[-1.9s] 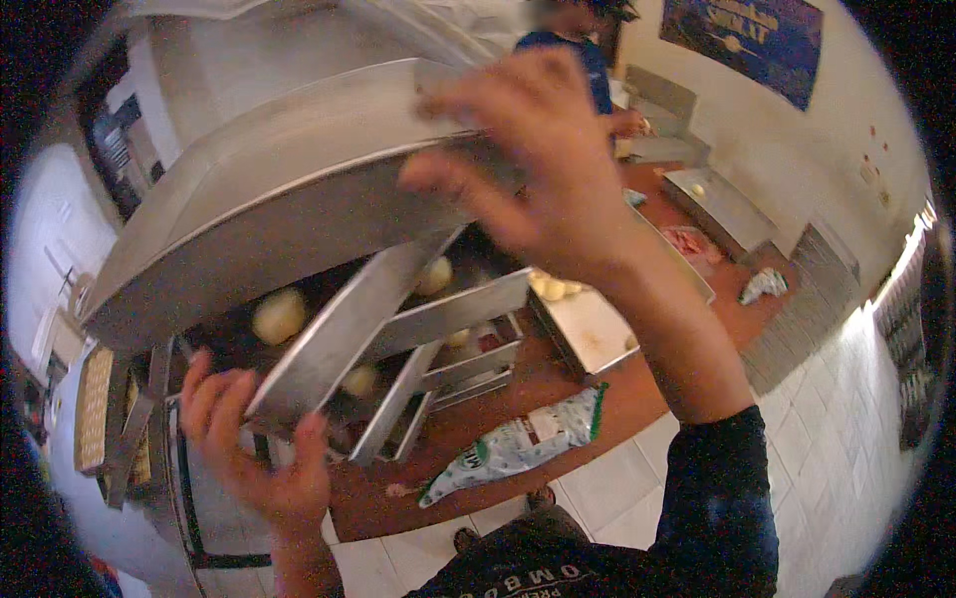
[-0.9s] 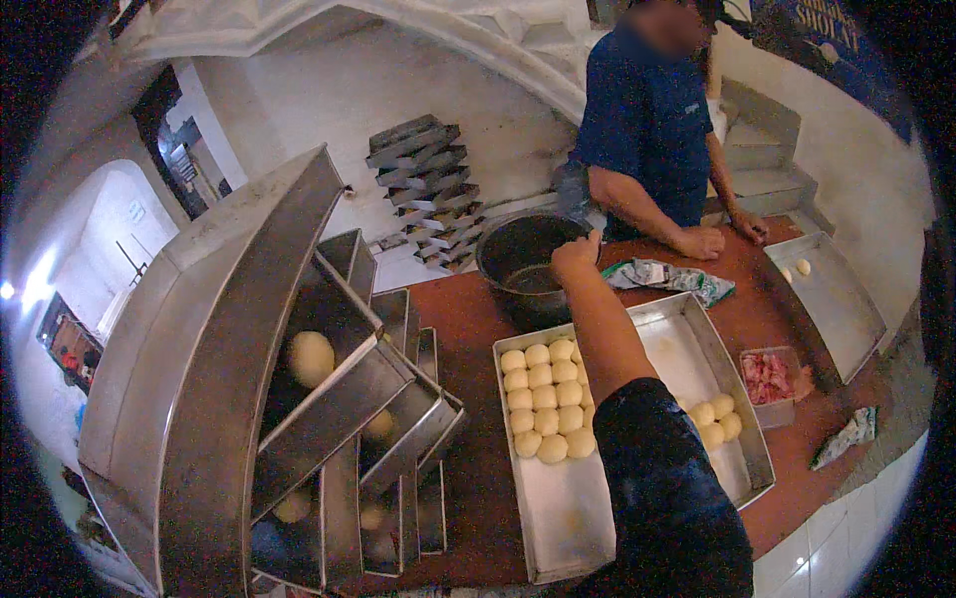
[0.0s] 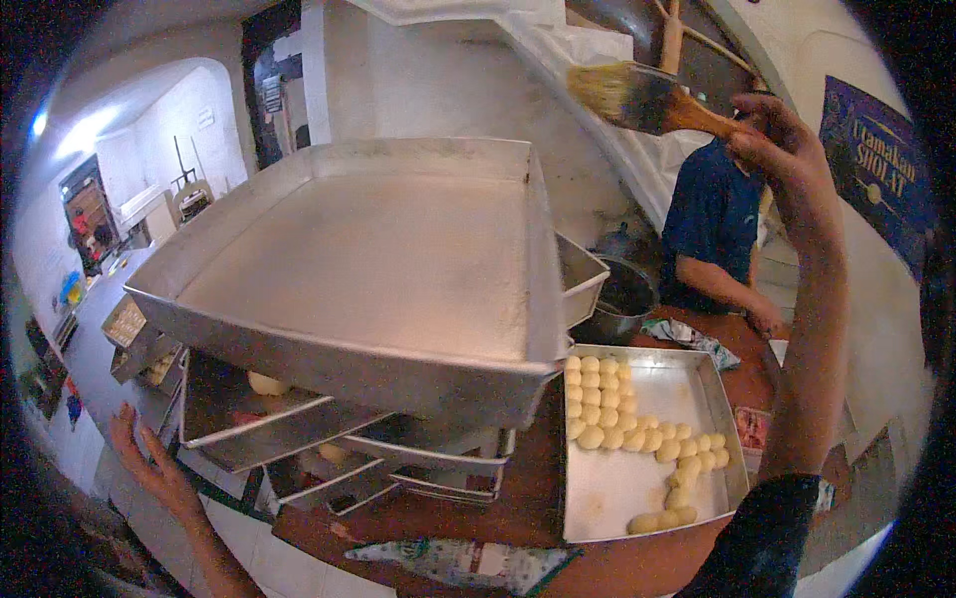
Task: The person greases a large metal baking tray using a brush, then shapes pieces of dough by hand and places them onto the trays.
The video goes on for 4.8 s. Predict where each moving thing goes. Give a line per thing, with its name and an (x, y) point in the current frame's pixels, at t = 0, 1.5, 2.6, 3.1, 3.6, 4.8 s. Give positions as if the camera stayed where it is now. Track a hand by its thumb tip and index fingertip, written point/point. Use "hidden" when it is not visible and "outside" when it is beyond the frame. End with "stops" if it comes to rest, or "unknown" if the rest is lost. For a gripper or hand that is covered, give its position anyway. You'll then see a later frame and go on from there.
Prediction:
large metal baking tray: (373, 269) (356, 257) (329, 270) (336, 387) stops
red-handled pastry brush: (665, 105) (353, 188) (213, 239) (673, 159) (573, 292) hidden
left hand: (142, 431)/(126, 410) (204, 317)/(167, 301) (201, 325)/(156, 278) unknown
right hand: (738, 141)/(733, 107) (381, 196)/(371, 196) (189, 240)/(205, 241) (668, 146)/(675, 147) (571, 287)/(582, 291) (420, 581)/(435, 566)

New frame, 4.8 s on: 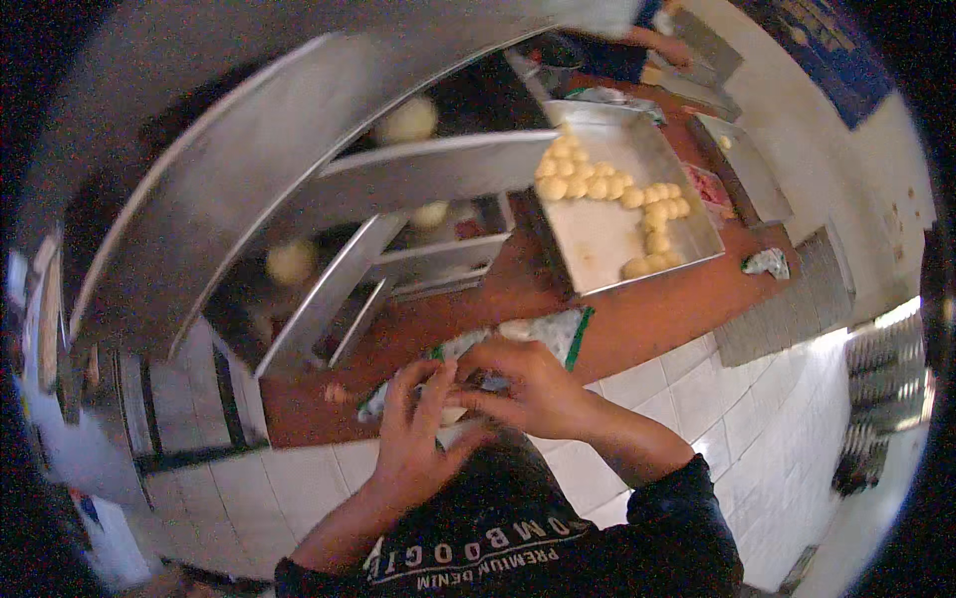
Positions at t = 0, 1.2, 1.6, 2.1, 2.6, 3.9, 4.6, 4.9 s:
green and white filling bag: (500, 341) (500, 341) (500, 341) (456, 356) (455, 356) (472, 356) stops
dough ball: (450, 411) (396, 439) (390, 449) (347, 397) (349, 392) (416, 419) (448, 435) (431, 434)
left hand: (447, 412)/(432, 375) (401, 433)/(379, 414) (369, 443)/(380, 430) (365, 415)/(339, 384) (369, 411)/(343, 377) (394, 400)/(411, 381) (426, 405)/(442, 397) (409, 397)/(443, 393)
right hand: (470, 381)/(475, 353) (455, 434)/(441, 407) (439, 422)/(428, 387) (450, 380)/(426, 340) (455, 371)/(427, 340) (457, 436)/(432, 423) (458, 425)/(444, 406) (461, 428)/(453, 413)

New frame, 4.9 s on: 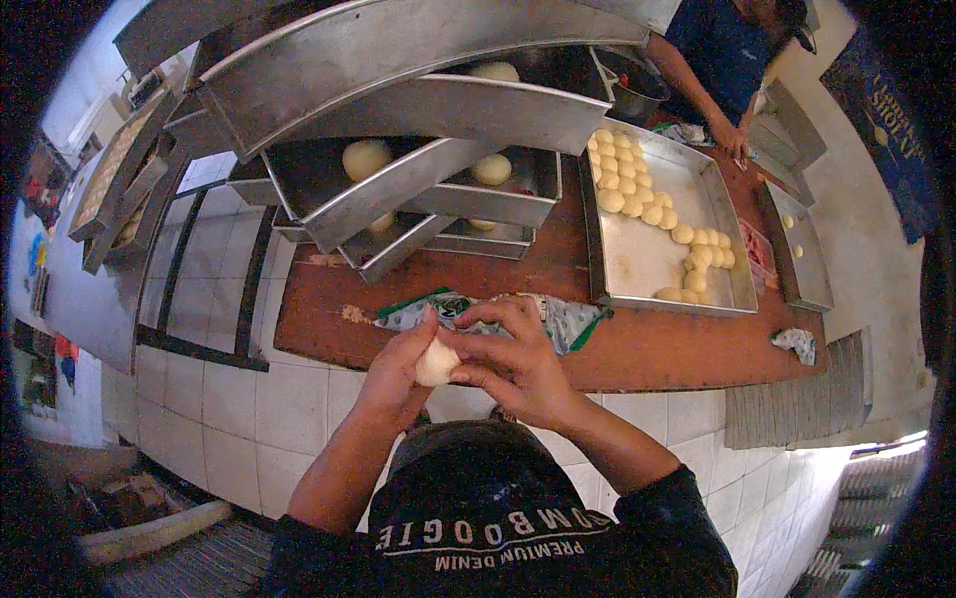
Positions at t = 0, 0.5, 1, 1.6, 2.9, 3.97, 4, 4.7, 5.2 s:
dough ball: (436, 360) (438, 348) (440, 346) outside hidden hidden hidden hidden hidden
dough ball: (668, 295) (668, 295) (668, 295) (668, 295) (674, 260) (378, 349) (381, 349) (362, 315) (362, 308)
left hand: (431, 316)/(462, 333) (432, 326)/(460, 282) (459, 353)/(436, 317) (355, 319)/(342, 316) (324, 318)/(317, 308) (393, 356)/(388, 335) (399, 357)/(395, 337) (376, 340)/(364, 306) (374, 341)/(364, 300)
right hand: (467, 363)/(464, 345) (466, 342)/(458, 340) (446, 383)/(412, 338) outside (670, 274)/(674, 269) (417, 374)/(411, 364) (414, 374)/(409, 366) (444, 325)/(446, 283) (448, 322)/(451, 292)

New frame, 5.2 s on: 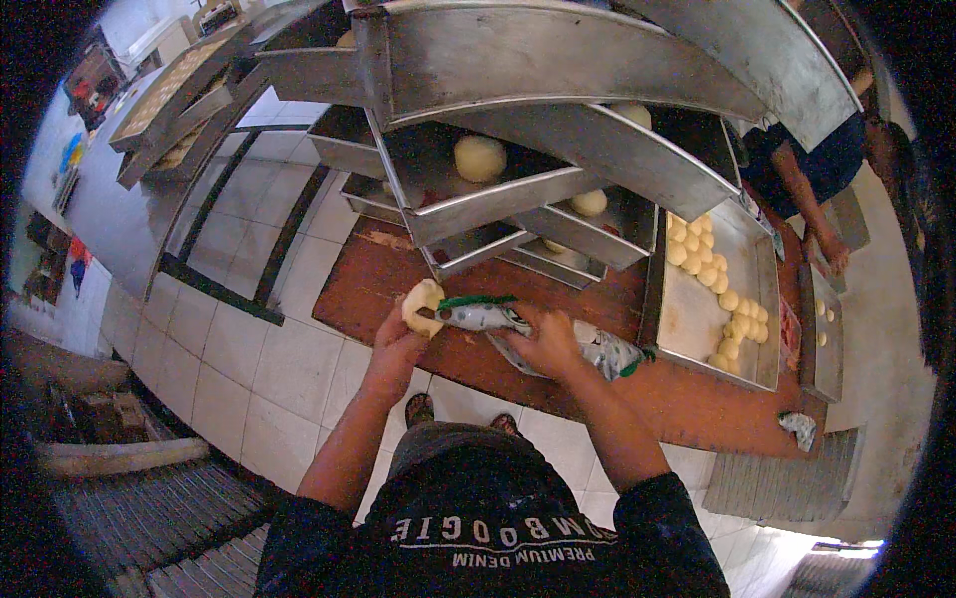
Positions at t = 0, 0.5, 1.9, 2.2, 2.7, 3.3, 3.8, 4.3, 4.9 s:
dough ball: (423, 306) (477, 341) (517, 378) (492, 374) (488, 352) (517, 386) outside hidden hidden
left hand: (424, 340)/(422, 296) (479, 368)/(473, 311) (533, 345)/(539, 356) (515, 321)/(527, 344) (555, 385)/(541, 318) (509, 369)/(503, 313) (422, 352)/(420, 333) (419, 365)/(421, 356) (480, 381)/(478, 372)
right hand: (500, 336)/(508, 308) (495, 361)/(495, 314) (545, 367)/(545, 347) (530, 389)/(527, 373) (530, 358)/(520, 350) (534, 446)/(486, 389) outside (833, 86)/(836, 86) (748, 334)/(754, 325)

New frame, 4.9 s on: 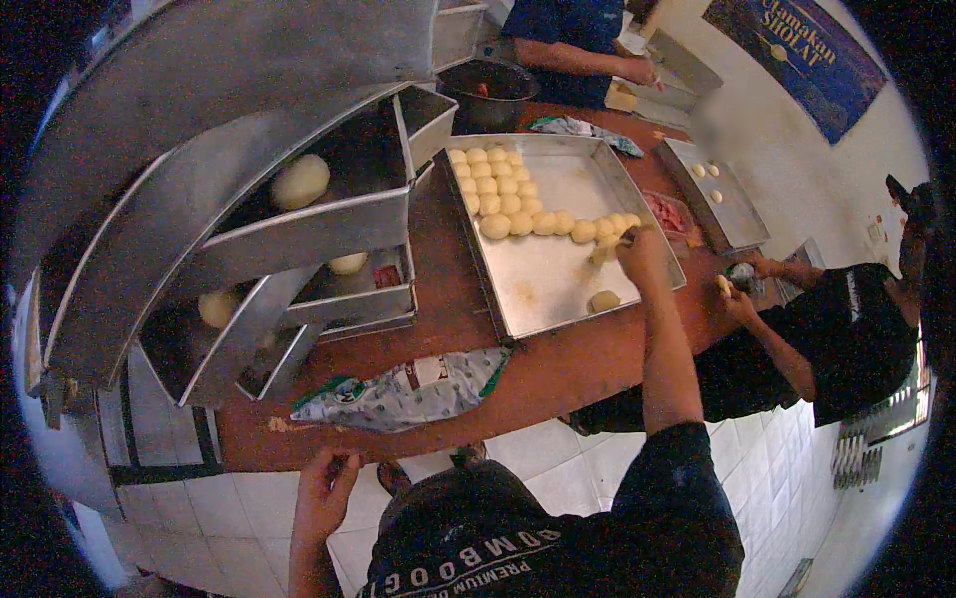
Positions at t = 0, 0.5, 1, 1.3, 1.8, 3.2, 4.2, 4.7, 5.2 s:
dough ball: (605, 250) (315, 462) (284, 470) (316, 457) (281, 427) (319, 458) (354, 456) (360, 462) (343, 499)
left hand: (361, 463)/(357, 455) (318, 468)/(319, 453) (285, 469)/(273, 459) (326, 458)/(322, 443) (290, 439)/(280, 420) (309, 461)/(307, 428) (342, 444)/(366, 432) (329, 439)/(362, 433) (230, 437)/(304, 386)
right hand: (623, 252)/(626, 239) (376, 426)/(368, 383) (359, 434)/(338, 394) (332, 482)/(329, 470) (356, 417)/(348, 372) (352, 475)/(322, 455) (356, 448)/(349, 430) (357, 444)/(349, 431) (360, 492)/(357, 486)

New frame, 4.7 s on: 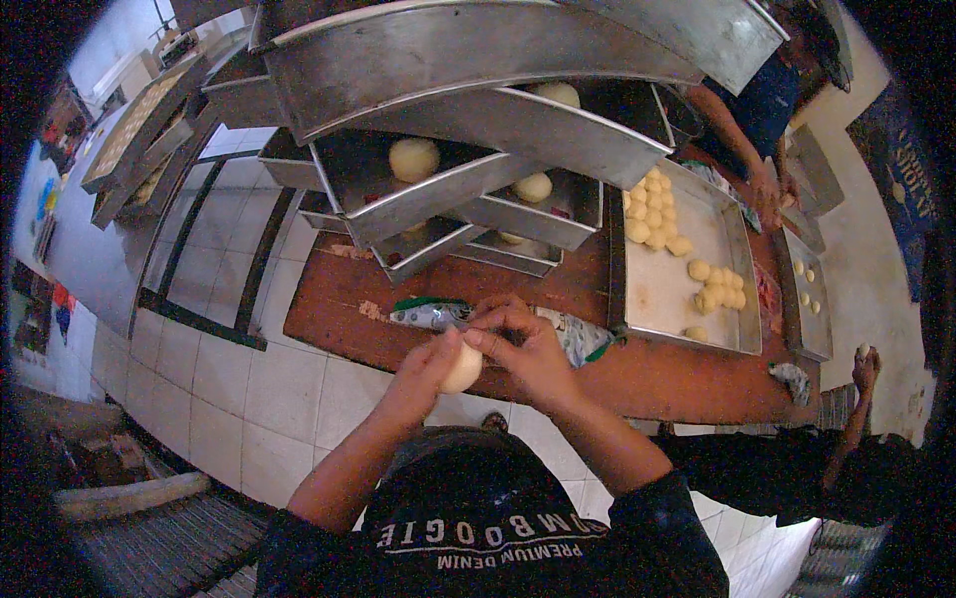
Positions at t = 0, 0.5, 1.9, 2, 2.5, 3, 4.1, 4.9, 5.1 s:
dough ball: (460, 366) (430, 392) hidden outside hidden hidden hidden hidden hidden
dough ball: hidden hidden hidden hidden hidden hidden (354, 366) (419, 321) (383, 304)
left hand: (447, 332)/(468, 344) (349, 289)/(449, 275) (380, 306)/(362, 283) (383, 313)/(364, 288) (364, 315)/(346, 295) (310, 311)/(298, 297) (364, 358)/(369, 352) (417, 313)/(417, 309) (385, 308)/(392, 296)
right hand: (470, 347)/(467, 333) (453, 391)/(451, 385) unknown

